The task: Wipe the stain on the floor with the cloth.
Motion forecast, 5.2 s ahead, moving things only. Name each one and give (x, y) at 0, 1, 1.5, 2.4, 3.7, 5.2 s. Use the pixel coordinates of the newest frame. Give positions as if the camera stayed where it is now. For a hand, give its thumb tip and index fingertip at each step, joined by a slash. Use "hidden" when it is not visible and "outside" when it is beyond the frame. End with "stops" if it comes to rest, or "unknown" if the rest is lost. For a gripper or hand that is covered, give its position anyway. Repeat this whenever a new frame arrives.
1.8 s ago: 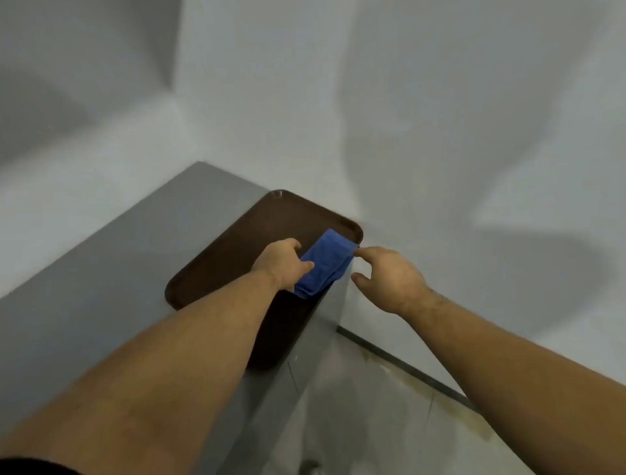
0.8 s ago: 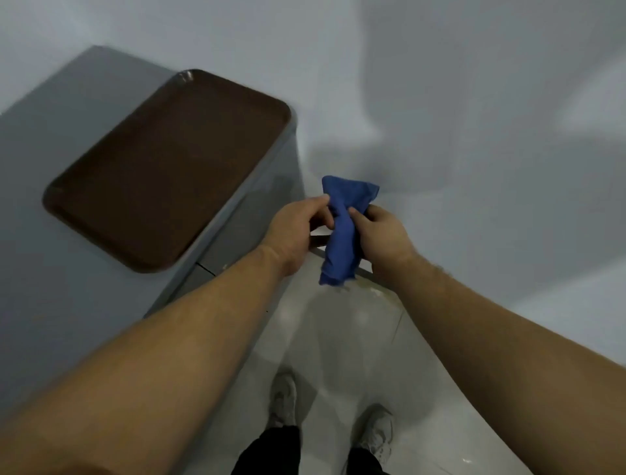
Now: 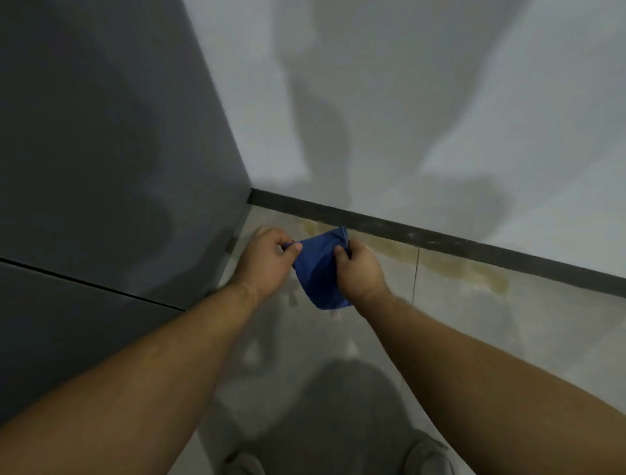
blue cloth: (321, 267) (300, 273) (302, 273) (301, 254) (320, 252) (375, 265)
left hand: (298, 244)/(293, 253) (277, 276)/(268, 257) (276, 288)/(265, 267) (282, 275)/(272, 256) (312, 281)/(296, 252) (346, 300)/(329, 258)
right hand: (338, 244)/(335, 251) (320, 260)/(329, 240) (284, 276)/(288, 253) (285, 262)/(282, 241) (305, 253)/(304, 234) (361, 263)/(367, 243)

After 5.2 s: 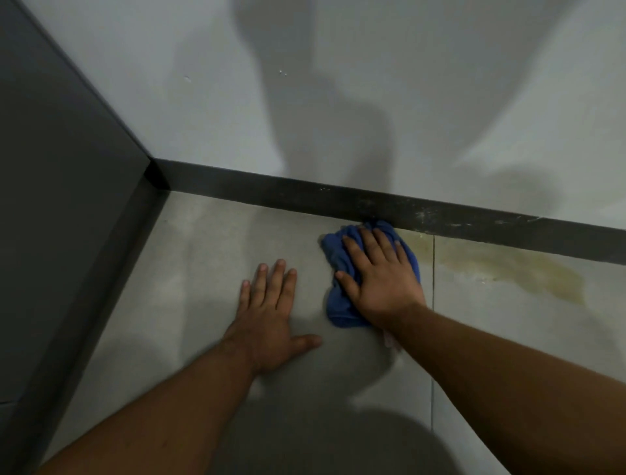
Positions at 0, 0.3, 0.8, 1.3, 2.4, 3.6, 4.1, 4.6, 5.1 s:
blue cloth: (366, 269) (362, 281) (366, 271) (386, 286) (444, 286) (480, 297) (481, 301) (494, 296) (505, 291)
left hand: (320, 335)/(288, 264) (317, 300)/(299, 258) (332, 276)/(321, 247) (337, 287)/(321, 251) (399, 298)/(385, 264) (437, 305)/(425, 273) (438, 304)/(424, 274) (452, 307)/(426, 274) (547, 319)/(532, 270)
right hand: (341, 268)/(350, 235) (337, 281)/(341, 246) (344, 270)/(344, 239) (358, 283)/(369, 251) (422, 283)/(431, 253) (459, 287)/(465, 257) (460, 289)/(469, 260) (513, 284)/(519, 255) (604, 348)/outside

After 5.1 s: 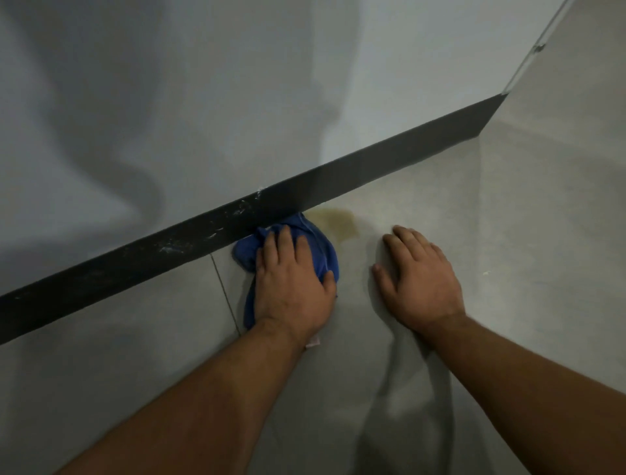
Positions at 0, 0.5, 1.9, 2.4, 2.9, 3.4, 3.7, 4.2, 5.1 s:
blue cloth: (288, 266) (307, 255) (331, 232) (322, 239) (274, 290) (260, 328) (251, 331) (285, 233) (252, 225)
left hand: (328, 269)/(299, 233) (341, 264)/(324, 227) (360, 239)/(348, 204) (353, 249)/(343, 212) (304, 305)/(298, 263) (284, 336)/(280, 288) (176, 360)/(173, 331) (185, 366)/(176, 326) (187, 368)/(175, 328)
right hand: (379, 263)/(392, 235) (402, 264)/(403, 234) (420, 265)/(423, 242) (420, 265)/(423, 241) (420, 269)/(421, 248) (298, 316)/(289, 290) (207, 335)/(239, 289) (293, 206)/(305, 197) (254, 212)/(258, 202)

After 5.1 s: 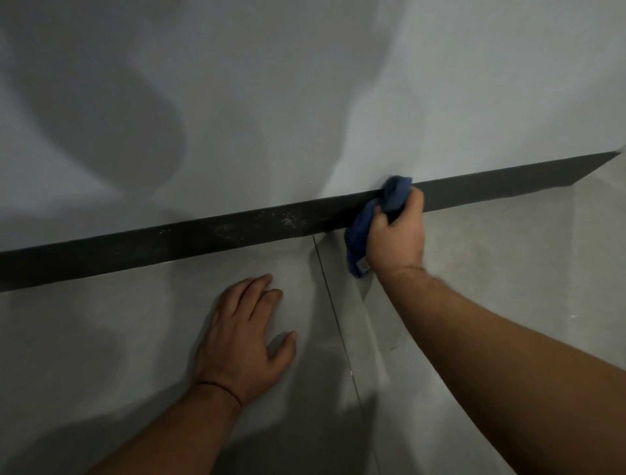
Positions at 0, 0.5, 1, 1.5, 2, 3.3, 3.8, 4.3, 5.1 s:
blue cloth: (377, 217) (364, 240) (345, 244) (278, 244) (281, 238) (183, 256) (51, 275) (105, 278) (109, 260)
left hand: (291, 335)/(277, 296) (290, 335)/(276, 295) (148, 333)/(135, 310) (169, 337)/(154, 311) (173, 335)/(156, 309) (155, 339)/(149, 307) (148, 325)/(138, 309) (149, 340)/(144, 333) (155, 342)/(145, 336)
right hand: (382, 206)/(391, 198) (363, 255)/(363, 232) (319, 256)/(326, 230) (289, 252)/(282, 238) (279, 236)/(285, 231) (173, 254)/(181, 241) (65, 290)/(53, 266) (120, 283)/(124, 272) (125, 272)/(141, 262)

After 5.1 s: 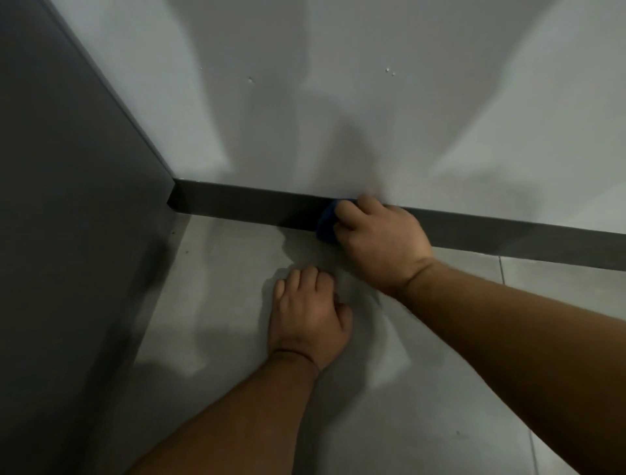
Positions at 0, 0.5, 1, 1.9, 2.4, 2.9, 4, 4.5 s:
blue cloth: (332, 221) (404, 243) (433, 256) outside (620, 306) (590, 298) (368, 263) (397, 295)
left hand: (336, 307)/(325, 297) (337, 303)/(329, 296) (335, 306)/(328, 297) (498, 360)/(481, 331) (489, 363)/(472, 326) (474, 349)/(453, 310) (355, 307)/(334, 280) (366, 289)/(345, 289)
right hand: (349, 237)/(349, 231) (417, 264)/(409, 244) (446, 280)/(433, 245) (597, 302)/(585, 269) (594, 306)/(593, 275) (569, 293)/(576, 278) (358, 285)/(345, 254) (425, 286)/(457, 279)

